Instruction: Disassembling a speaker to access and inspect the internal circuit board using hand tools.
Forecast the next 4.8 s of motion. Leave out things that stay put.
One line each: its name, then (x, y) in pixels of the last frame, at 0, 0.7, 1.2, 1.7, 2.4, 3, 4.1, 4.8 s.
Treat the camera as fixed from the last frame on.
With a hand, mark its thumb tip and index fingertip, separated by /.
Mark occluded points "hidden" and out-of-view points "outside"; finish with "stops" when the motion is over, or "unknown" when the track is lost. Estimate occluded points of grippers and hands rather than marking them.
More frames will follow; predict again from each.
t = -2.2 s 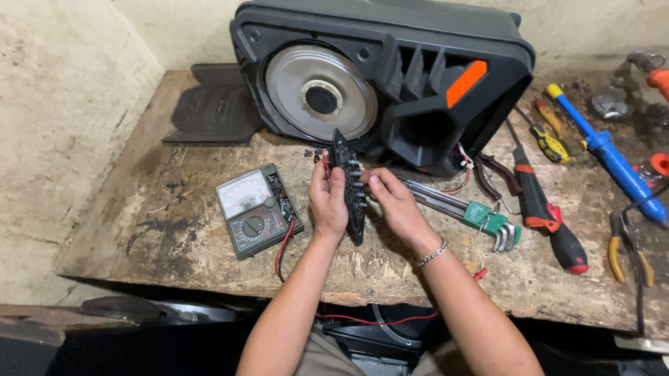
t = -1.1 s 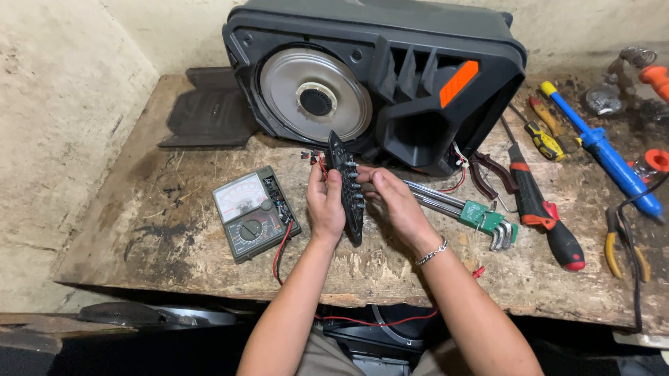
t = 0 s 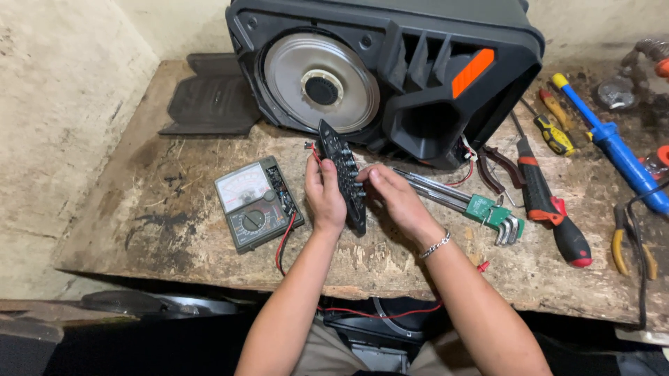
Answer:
black control panel with circuit board: (344, 174) (333, 169) (331, 170) (333, 172) (327, 176) (329, 176) (340, 175) (343, 174)
left hand: (323, 160)/(332, 157) (305, 166)/(319, 160) (305, 160)/(323, 151) (302, 161)/(322, 154) (293, 167)/(312, 156) (297, 165)/(315, 154) (323, 165)/(326, 157) (334, 167)/(331, 156)
right hand: (373, 170)/(358, 177) (349, 210)/(357, 178) (343, 221)/(354, 177) (342, 218)/(351, 170) (361, 186)/(351, 178) (363, 181)/(356, 180) (361, 193)/(363, 187) (360, 195)/(362, 189)

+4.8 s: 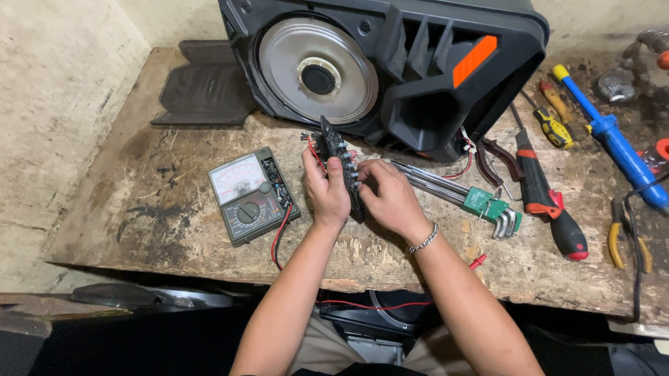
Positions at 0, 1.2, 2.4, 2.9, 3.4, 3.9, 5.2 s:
right hand: (358, 187)/(360, 182) (359, 189)/(365, 184) (361, 174)/(359, 173) (357, 182)/(359, 177) (359, 183)/(363, 179) (364, 182)/(365, 177) (360, 171)/(363, 173)

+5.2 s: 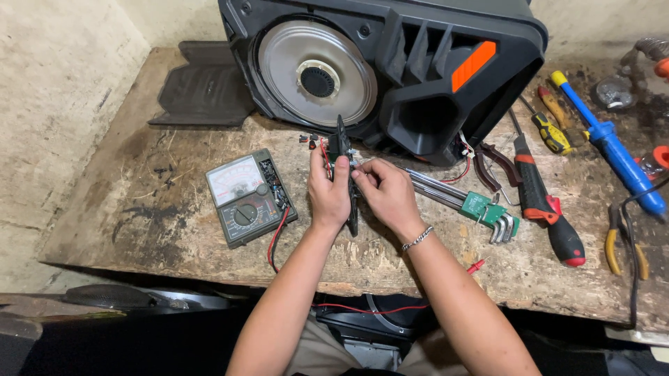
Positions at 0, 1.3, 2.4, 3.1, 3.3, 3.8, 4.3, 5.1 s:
left hand: (341, 159)/(335, 149) (343, 157)/(337, 149) (348, 156)/(342, 150) (344, 155)/(337, 150) (343, 155)/(338, 151) (339, 154)/(342, 152) (355, 157)/(347, 150) (358, 156)/(349, 147)
right hand: (356, 173)/(359, 175) (358, 177)/(361, 177) (363, 180)/(363, 178) (358, 180)/(361, 179) (363, 177)/(366, 177) (384, 150)/(374, 161) (363, 170)/(363, 169) (366, 170)/(367, 172)

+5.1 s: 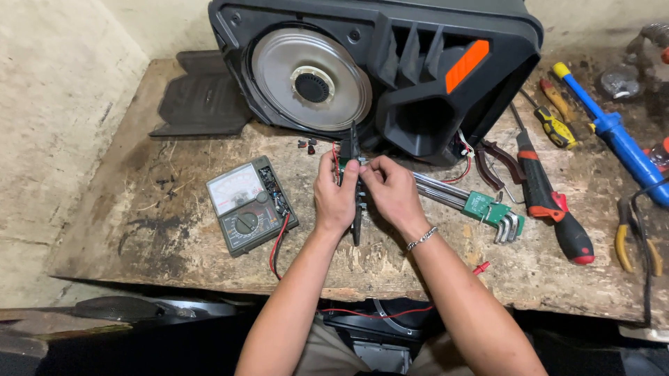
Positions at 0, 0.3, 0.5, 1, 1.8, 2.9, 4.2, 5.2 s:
black control panel with circuit board: (354, 183) (354, 181) (355, 182) (352, 184) (358, 188) (354, 187) (282, 206) (345, 197)
left hand: (355, 161)/(346, 152) (352, 162)/(345, 154) (352, 163)/(344, 153) (347, 160)/(342, 155) (361, 164)/(353, 156) (360, 166)/(351, 157) (244, 182)/(288, 174) (344, 175)/(347, 167)
right hand: (364, 174)/(366, 176) (363, 175)/(364, 172) (363, 175)/(364, 171) (390, 163)/(384, 160) (370, 170)/(369, 166) (371, 168)/(369, 170) (322, 185)/(315, 178) (366, 215)/(365, 183)

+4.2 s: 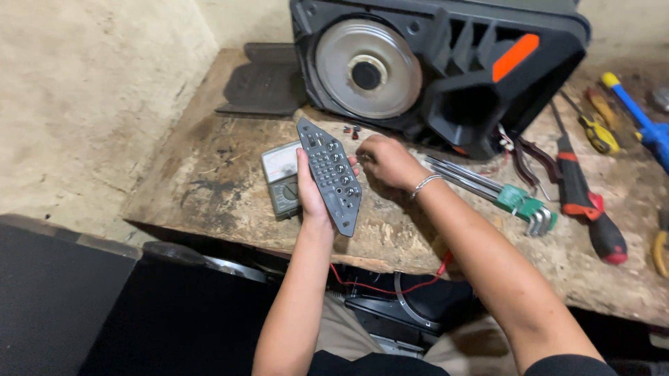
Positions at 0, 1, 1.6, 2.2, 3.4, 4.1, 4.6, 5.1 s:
black control panel with circuit board: (330, 174) (389, 169) (400, 167) (414, 172) (403, 170) (385, 150) stops
yellow and black screwdriver: (595, 131) (595, 131) (595, 131) (595, 131) (597, 127) (460, 166) (429, 168) (429, 166)
left hand: (302, 148)/(338, 148) (390, 150)/(393, 145) (384, 147)/(410, 144) (400, 147)/(426, 162) (410, 158)/(400, 145) (394, 152)/(378, 132) (400, 154)/(377, 135) (402, 155)/(378, 134)
right hand: (365, 164)/(360, 156) (408, 185)/(410, 157) (413, 180)/(420, 156) (418, 178)/(426, 158) (589, 142)/(614, 128) (469, 190)/(472, 165) (432, 184)/(430, 166) (435, 182)/(433, 163)

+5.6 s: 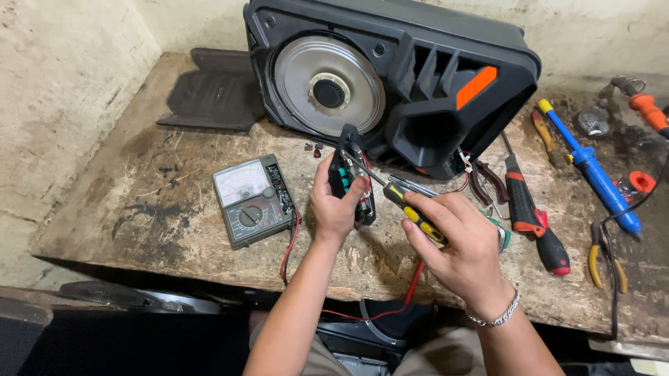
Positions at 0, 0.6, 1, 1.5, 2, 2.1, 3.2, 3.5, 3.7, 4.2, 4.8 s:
black control panel with circuit board: (352, 175) (353, 175) (357, 175) (375, 179) (376, 179) (375, 181) (389, 178) (381, 175) (378, 177) (391, 177) (393, 176)
yellow and black screwdriver: (403, 204) (404, 202) (406, 210) (429, 204) (441, 189) (442, 193) (450, 185) (474, 187) (471, 200) (460, 186) (489, 200)
left hand: (366, 178)/(342, 157) (368, 176)/(343, 155) (372, 181)/(347, 152) (392, 182)/(376, 156) (396, 183)/(373, 153) (395, 183)/(376, 153) (413, 182)/(385, 149) (400, 178)/(376, 148) (400, 180)/(371, 150) (408, 182)/(385, 150) (414, 186)/(391, 153)
right hand: (406, 218)/(404, 198) (402, 215)/(402, 196) (412, 232)/(410, 202) (429, 211)/(413, 202) (458, 170)/(448, 183) (445, 182)/(447, 214) (438, 177)/(446, 188) (415, 170)/(422, 171) (409, 178)/(413, 178) (420, 175)/(423, 183) (422, 174)/(426, 177)

